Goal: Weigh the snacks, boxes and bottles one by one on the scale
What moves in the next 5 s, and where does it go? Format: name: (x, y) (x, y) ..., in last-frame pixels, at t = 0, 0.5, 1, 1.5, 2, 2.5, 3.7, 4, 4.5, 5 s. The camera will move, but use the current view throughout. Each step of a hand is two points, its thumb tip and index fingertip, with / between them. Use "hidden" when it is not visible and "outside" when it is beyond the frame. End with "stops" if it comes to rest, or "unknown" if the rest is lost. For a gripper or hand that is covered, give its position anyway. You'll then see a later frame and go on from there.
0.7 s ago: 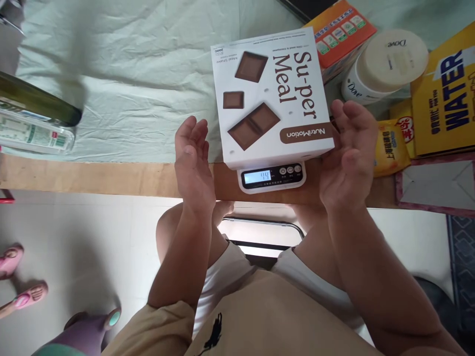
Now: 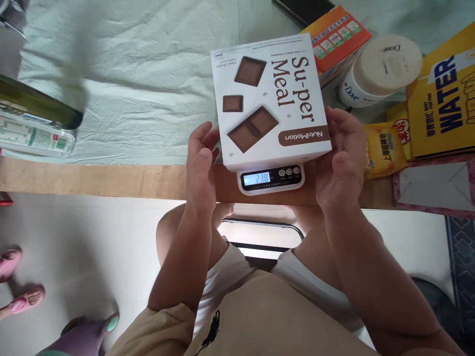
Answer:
white Su-per Meal box: (269, 101) (266, 101) outside outside outside outside stops
dark green pump bottle: (37, 104) (37, 104) (37, 104) (37, 104) (37, 104) (37, 104) outside outside outside (307, 53)
left hand: (205, 142)/(213, 126) (220, 143)/(230, 127) (248, 29)/(254, 45) outside (362, 3)/(366, 27) (315, 15)/(316, 35) (36, 162)/(47, 143) (39, 156)/(50, 139) (112, 93)/(93, 72) (260, 141)/(253, 96)
right hand: (331, 160)/(327, 115) (314, 165)/(312, 114) unknown

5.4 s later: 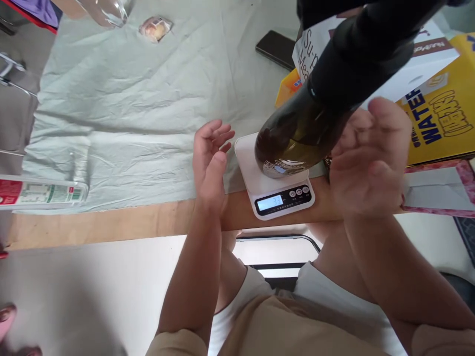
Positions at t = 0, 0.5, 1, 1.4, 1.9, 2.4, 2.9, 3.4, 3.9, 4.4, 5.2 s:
dark green pump bottle: (319, 111) (319, 111) (306, 113) (281, 127) outside (271, 18) (276, 52) stops
clear bottle with red and green label: (37, 193) (37, 193) (37, 193) (37, 193) (37, 193) (37, 193) (37, 193) (37, 193) (27, 172) (101, 159) (319, 119)
left hand: (219, 154)/(223, 125) (243, 152)/(242, 121) (286, 184)/(268, 120) (297, 182)/(272, 130) (266, 49)/(207, 21) (286, 58)/(254, 39) (217, 82)/(220, 110) (52, 215)/(58, 215) (50, 245)/(59, 219) (33, 220)/(61, 190) (286, 170)/(283, 133)
right hand: (363, 169)/(373, 105) (345, 183)/(357, 128) (321, 184)/(321, 137) (313, 173)/(312, 136) (331, 176)/(330, 141) (311, 165)/(311, 133) (274, 164)/(272, 148) (121, 181)/(119, 168) outside unknown

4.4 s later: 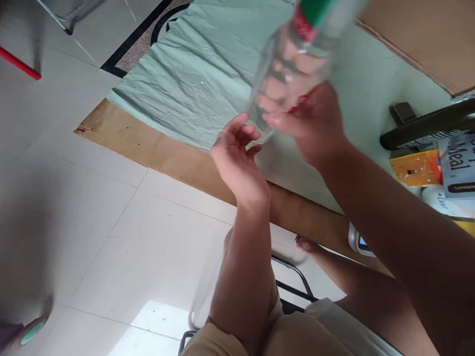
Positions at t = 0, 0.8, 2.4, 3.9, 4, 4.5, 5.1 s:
clear bottle with red and green label: (312, 122) outside outside (431, 89) (422, 94) (419, 98) (419, 98)
brown cocoa snack packet: (463, 228) (463, 228) (463, 228) (463, 228) (463, 228) (463, 228) (450, 227)
left hand: (220, 130)/(247, 118) (459, 224)/(452, 192) (444, 238)/(462, 183) (423, 122)/(384, 98) (416, 123)/(384, 99) outside (454, 237)/outside

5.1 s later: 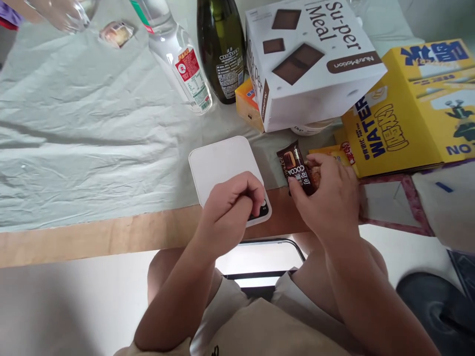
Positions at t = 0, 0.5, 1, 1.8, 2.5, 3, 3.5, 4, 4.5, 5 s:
brown cocoa snack packet: (295, 168) (295, 165) (272, 173) (247, 176) (247, 176) (247, 176) (252, 172) (217, 184) (199, 193) (203, 196)
white digital kitchen scale: (226, 170) (234, 184) (243, 197) stops
left hand: (245, 202)/(255, 206) (213, 176)/(201, 150) (211, 179)/(211, 165) (202, 195)/(205, 182) (204, 189)/(204, 176) (212, 189)/(212, 177) (212, 185)/(210, 175) (202, 177)/(191, 173) (189, 177)/(184, 172) (197, 178)/(197, 176)
right hand: (292, 177)/(302, 161) (297, 174)/(303, 155) (283, 181)/(284, 168) (276, 189)/(271, 164) (268, 186)/(275, 162) (275, 185)/(274, 160) (261, 189)/(262, 167) (226, 202)/(217, 186) (253, 194)/(249, 184) (301, 185)/(307, 168)

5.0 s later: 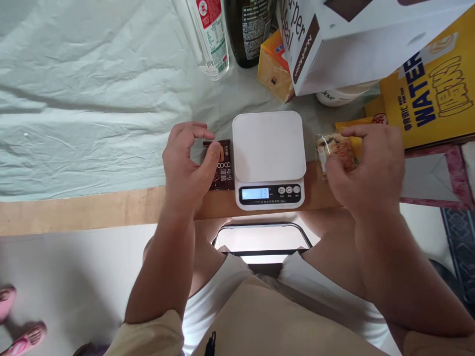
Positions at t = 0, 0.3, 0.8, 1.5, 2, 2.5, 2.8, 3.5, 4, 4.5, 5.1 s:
clear-wrapped pastry snack: (335, 153) (325, 154) (312, 135) (269, 148) (269, 148) (182, 122) (200, 145) (223, 162) stops
yellow soap packet: (355, 131) (355, 131) (355, 131) (355, 131) (355, 131) (355, 131) (355, 131) (355, 131) (355, 131) (329, 142) (324, 129)
left hand: (216, 144)/(216, 141) (223, 147)/(225, 146) (239, 159)/(243, 155) (226, 157)/(229, 144) (254, 176)/(256, 126) (201, 134)/(172, 125) (213, 148)/(182, 144) (209, 148)/(198, 137) (224, 136)/(212, 151) (230, 144)/(221, 156) (228, 151)/(228, 161)
right hand: (325, 158)/(335, 138) (308, 166)/(321, 134) (293, 155)/(318, 112) (321, 146)/(320, 120) (310, 145)/(304, 126) (313, 141)/(305, 123) (308, 143)/(307, 122) (318, 140)/(318, 120) (316, 152)/(326, 133) (313, 164)/(317, 137) (303, 161)/(322, 122)

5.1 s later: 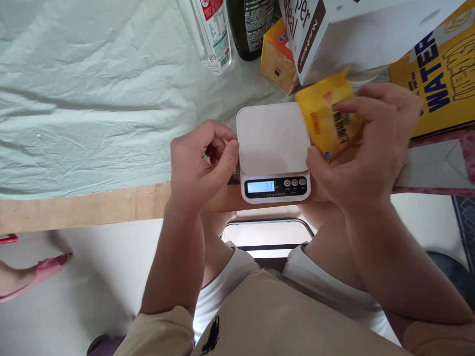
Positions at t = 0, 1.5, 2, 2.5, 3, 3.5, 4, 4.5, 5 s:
yellow soap packet: (330, 117) (278, 146) (277, 144) (286, 129) (187, 107) (195, 162) (195, 163) stops
left hand: (233, 143)/(233, 153) (253, 164)/(252, 165) (263, 169)/(263, 170) (260, 156)/(256, 160) (158, 122)/(144, 107) (191, 155)/(184, 145) (199, 167)/(195, 154) (200, 179)/(193, 152) (193, 157)/(175, 136)
right hand: (309, 151)/(327, 110) (323, 135)/(310, 126) (290, 141)/(298, 147) (298, 135)/(303, 149) (290, 173)/(274, 166) (301, 168)/(293, 155) (303, 164)/(286, 152) (309, 161)/(291, 147) (308, 158)/(289, 148)

